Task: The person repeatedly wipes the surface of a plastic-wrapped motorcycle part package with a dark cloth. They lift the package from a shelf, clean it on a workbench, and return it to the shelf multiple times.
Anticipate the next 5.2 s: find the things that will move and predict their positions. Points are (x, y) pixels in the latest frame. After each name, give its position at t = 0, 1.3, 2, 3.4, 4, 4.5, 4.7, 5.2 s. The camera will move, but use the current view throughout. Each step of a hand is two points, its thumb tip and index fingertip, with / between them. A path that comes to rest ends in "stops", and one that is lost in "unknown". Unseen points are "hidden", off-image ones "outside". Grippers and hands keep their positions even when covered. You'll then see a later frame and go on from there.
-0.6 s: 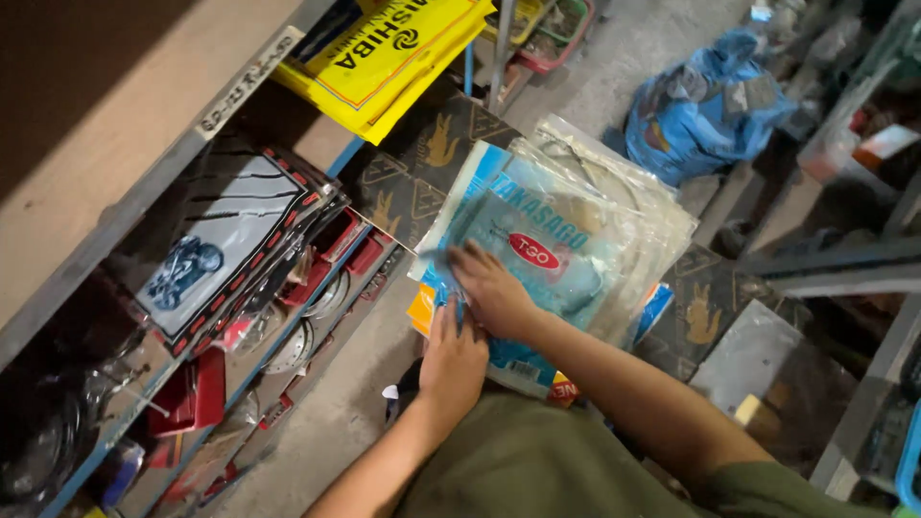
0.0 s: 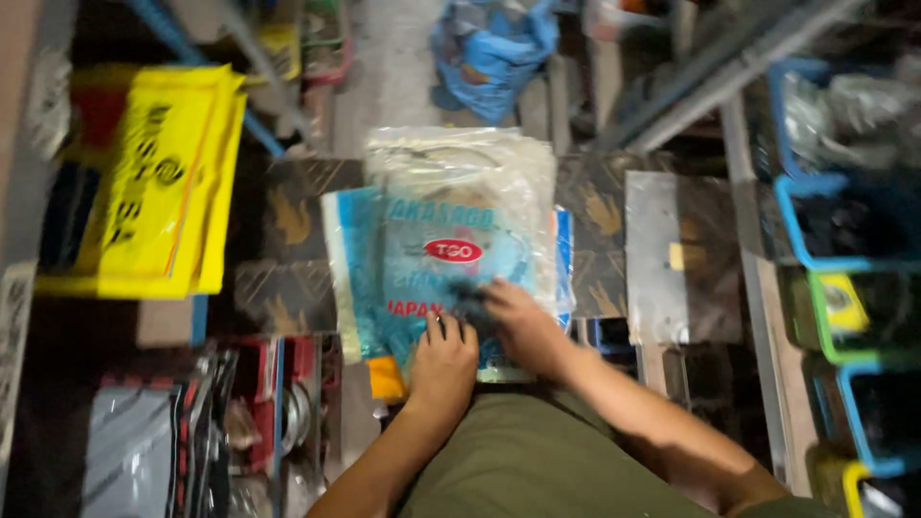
blue and clear TGO parts package: (452, 281) (458, 290) (459, 314) (433, 287) (431, 283) (444, 282) (451, 276) (455, 274)
dark wiping cloth: (473, 302) (453, 214) (395, 241) (509, 245) (445, 255) (392, 208) (380, 290) (405, 289)
left hand: (462, 337)/(461, 325) (425, 347)/(421, 355) (409, 387)/(398, 372) (442, 355)/(435, 350) (430, 348)/(414, 332) (437, 350)/(417, 330) (440, 351)/(422, 329) (430, 338)/(418, 331)
right hand: (497, 324)/(482, 306) (458, 250)/(451, 224) (410, 255)/(394, 236) (501, 280)/(502, 259) (444, 288)/(439, 267) (398, 241)/(390, 216) (387, 325)/(368, 299) (438, 318)/(423, 300)

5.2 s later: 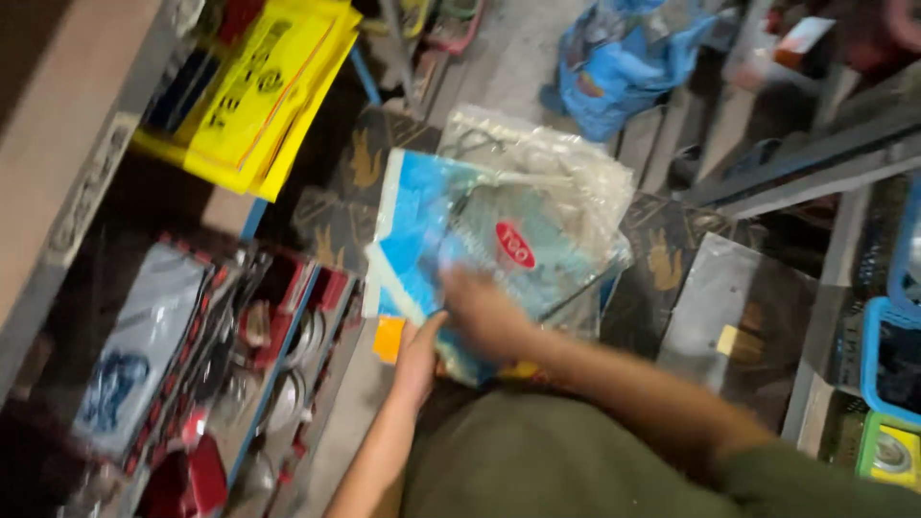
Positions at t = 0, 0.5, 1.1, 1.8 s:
blue and clear TGO parts package: (489, 270) (487, 271) (470, 265) (492, 285)
dark wiping cloth: (439, 265) (562, 266) (521, 260) (461, 208)
right hand: (458, 304)/(451, 282) (544, 293)/(554, 277) (500, 289)/(512, 269) (454, 241)/(449, 221)

